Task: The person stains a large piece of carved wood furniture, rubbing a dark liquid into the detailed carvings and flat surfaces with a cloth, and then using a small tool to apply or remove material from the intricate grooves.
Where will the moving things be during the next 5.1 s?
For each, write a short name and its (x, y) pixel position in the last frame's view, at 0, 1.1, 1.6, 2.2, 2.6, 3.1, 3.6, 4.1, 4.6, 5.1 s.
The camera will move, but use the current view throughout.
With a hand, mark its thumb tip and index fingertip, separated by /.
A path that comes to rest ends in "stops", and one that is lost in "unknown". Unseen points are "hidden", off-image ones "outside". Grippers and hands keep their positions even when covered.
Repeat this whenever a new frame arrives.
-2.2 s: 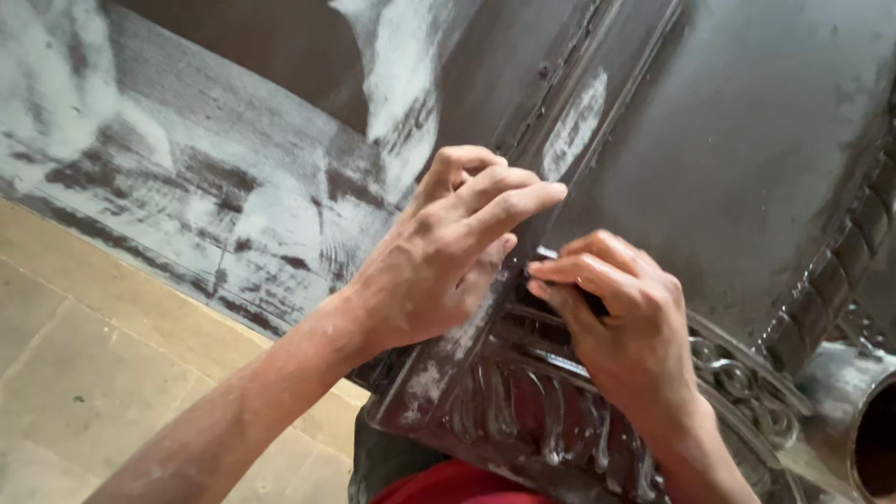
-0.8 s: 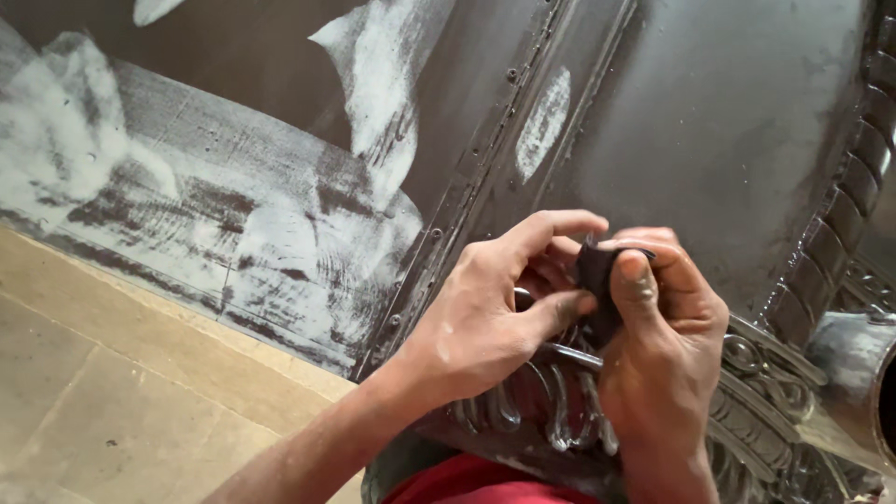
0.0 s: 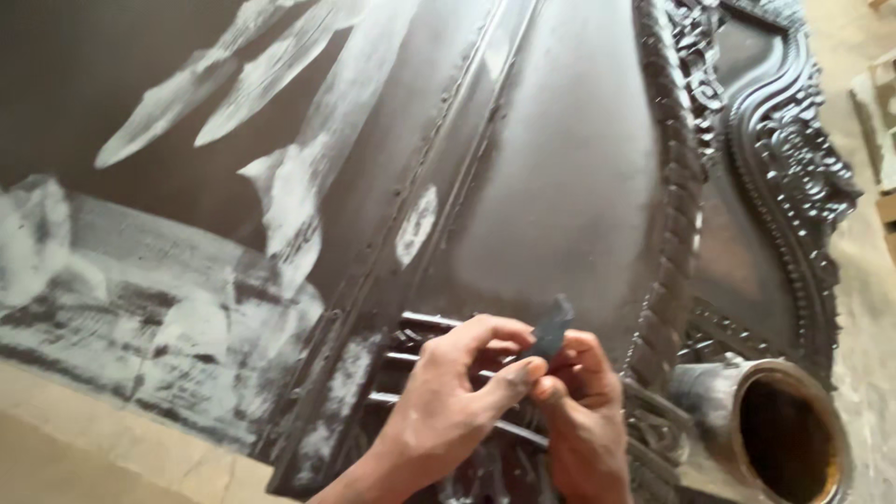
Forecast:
small dark folded sandpaper piece: (550, 333) (541, 354) (564, 368) (561, 371) (559, 359) (561, 350) (570, 358) (576, 364) (575, 369) (604, 359)
left hand: (535, 368)/(532, 344) (545, 386)/(529, 384) (580, 414)/(556, 396) (581, 409)/(563, 396) (577, 408)/(571, 398) (568, 396)/(565, 382) (585, 408)/(570, 387) (563, 403)/(554, 356) (577, 409)/(579, 386) (613, 414)/(603, 370)
right hand: (538, 379)/(541, 344) (534, 398)/(537, 362) (543, 412)/(552, 370) (545, 415)/(550, 378) (549, 412)/(556, 374) (562, 394)/(561, 358) (560, 399)/(565, 374) (599, 375)/(586, 344) (590, 375)/(580, 348) (616, 385)/(607, 367)

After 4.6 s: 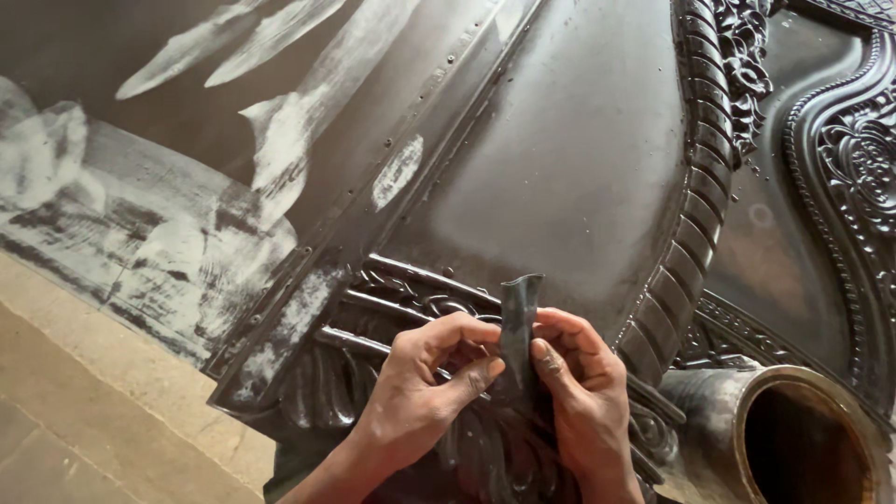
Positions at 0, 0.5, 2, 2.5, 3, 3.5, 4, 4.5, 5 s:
small dark folded sandpaper piece: (518, 333) (546, 323) (556, 331) (515, 319) (517, 323) (531, 347) (524, 333) (514, 345) (531, 340)
left hand: (504, 368)/(511, 345) (539, 374)/(533, 328) (504, 342)/(526, 329) (481, 333)/(484, 335) (498, 337)/(490, 325) (510, 341)/(500, 321) (514, 327)/(507, 329) (470, 343)/(514, 324) (509, 320)/(526, 305)
right hand: (539, 345)/(535, 317) (562, 355)/(556, 337) (597, 335)/(610, 314) (512, 364)/(544, 287) (515, 367)/(534, 290) (557, 371)/(548, 300) (545, 369)/(566, 302) (553, 376)/(536, 347) (538, 369)/(554, 330)

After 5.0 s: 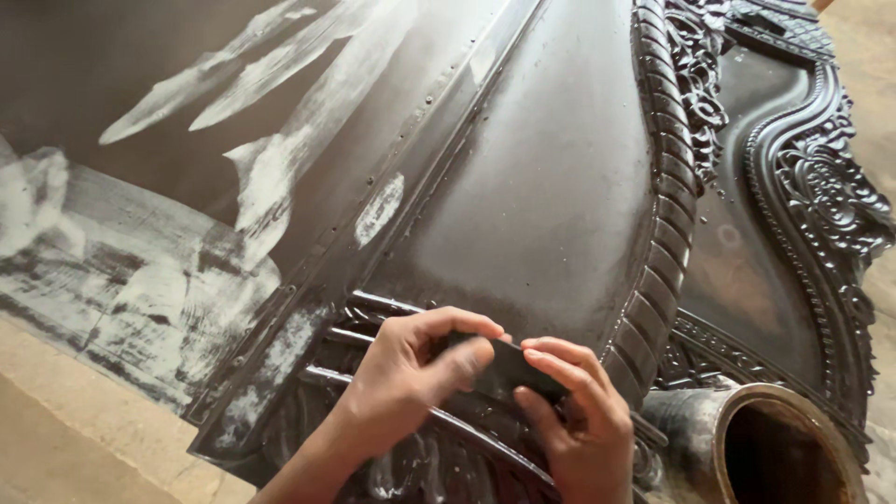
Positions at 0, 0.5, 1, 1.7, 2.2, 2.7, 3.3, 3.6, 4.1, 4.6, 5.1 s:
small dark folded sandpaper piece: (510, 368) (545, 393) (542, 383) (602, 392) hidden hidden (625, 401) (407, 376) (435, 370) (446, 345) (425, 353)
left hand: (487, 351)/(503, 335) (523, 378)/(527, 362) (510, 369)/(507, 361) (564, 398)/(561, 397) (501, 370)/(512, 341) (399, 338)/(406, 319) (367, 309)/(375, 300) (374, 272)/(381, 265) (376, 279)/(377, 274) (378, 268)/(381, 266) (377, 271)/(379, 264)
right hand: (519, 396)/(532, 357) (558, 415)/(564, 390) (567, 405)/(568, 386) (574, 401)/(575, 376) (578, 411)/(579, 380) (574, 406)/(573, 369) (555, 425)/(550, 375) (421, 404)/(407, 351) (448, 382)/(424, 343) (453, 360)/(443, 329) (435, 363)/(422, 337)

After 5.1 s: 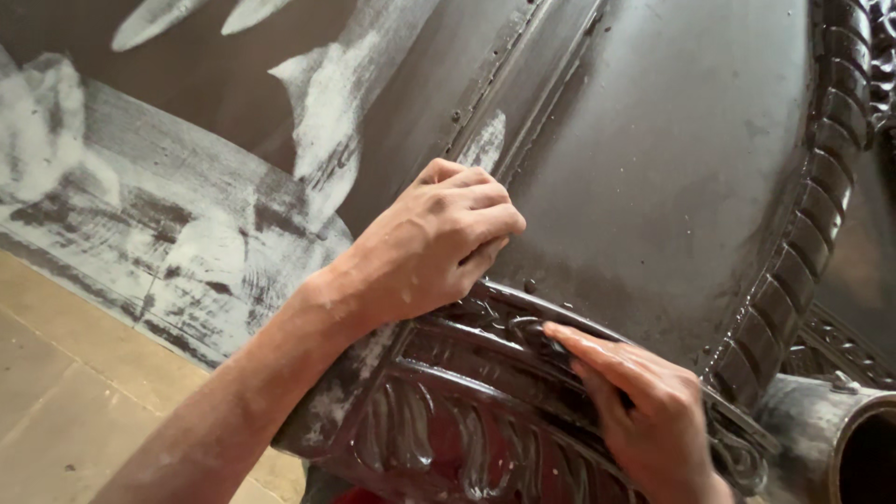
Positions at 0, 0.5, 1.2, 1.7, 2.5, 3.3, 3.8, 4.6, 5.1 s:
small dark folded sandpaper piece: (557, 347) (694, 361) (600, 324) (610, 338) (584, 352) (577, 327) (640, 356) (628, 355) (651, 357)
left hand: (506, 246)/(510, 238) (499, 243)/(502, 244) (585, 285)/(578, 277) (595, 279)/(589, 268) (595, 277)/(593, 265) (600, 258)/(607, 253) (577, 282)/(580, 268) (551, 294)/(550, 277) (553, 289)/(552, 277)
right hand: (568, 359)/(555, 328) (690, 376)/(709, 357) (594, 351)/(593, 335) (593, 349)/(595, 332) (581, 383)/(569, 348) (563, 340)/(569, 324) (627, 373)/(628, 360) (630, 371)/(607, 351) (634, 368)/(623, 351)

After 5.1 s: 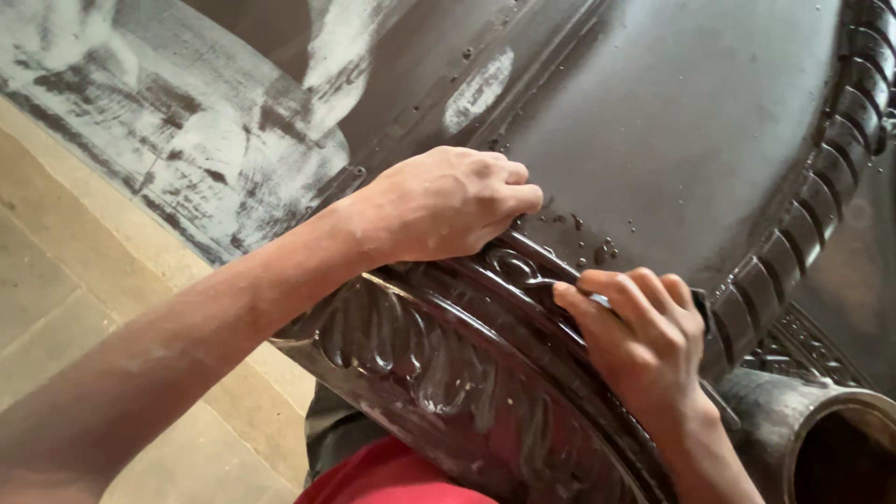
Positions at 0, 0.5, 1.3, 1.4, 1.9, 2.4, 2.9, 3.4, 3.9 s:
small dark folded sandpaper piece: (594, 298) (590, 296) (628, 327) (642, 329) (646, 339) (651, 350) (657, 362) (662, 373) (685, 388)
left hand: (510, 221)/(512, 209) (505, 220)/(510, 206) (510, 211)/(508, 204) (508, 210)/(506, 203) (508, 215)/(506, 207) (508, 212)/(507, 204) (488, 200)/(503, 195) (499, 200)/(504, 195) (501, 199)/(503, 195)
right hand: (577, 310)/(567, 289) (586, 309)/(578, 301) (620, 346)/(616, 332) (631, 344)/(623, 332) (629, 350)/(625, 338) (658, 353)/(653, 339) (656, 356)/(658, 348) (639, 377)/(638, 365) (645, 360)/(653, 349)

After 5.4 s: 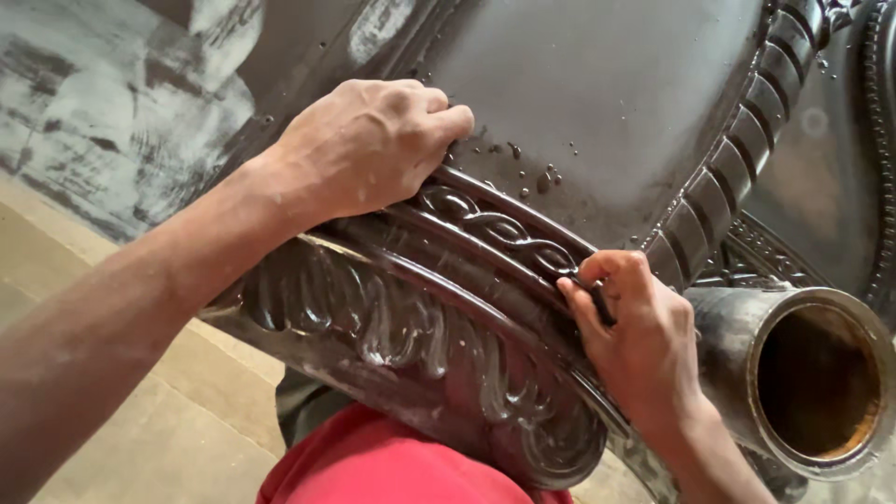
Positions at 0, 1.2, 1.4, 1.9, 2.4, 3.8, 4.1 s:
small dark folded sandpaper piece: (599, 298) (485, 190) (491, 203) (483, 222) hidden hidden hidden
left hand: (439, 139)/(436, 135) (558, 281)/(625, 246) (552, 293)/(605, 272) (541, 304)/(572, 286) (547, 310)/(570, 303) (569, 307)/(564, 301) (582, 307)/(580, 301)
right hand: (569, 285)/(600, 266) (716, 197)/(740, 187) (705, 195)/(733, 176) (695, 198)/(728, 175) (689, 199)/(728, 173) (671, 199)/(711, 162) (672, 201)/(714, 164)

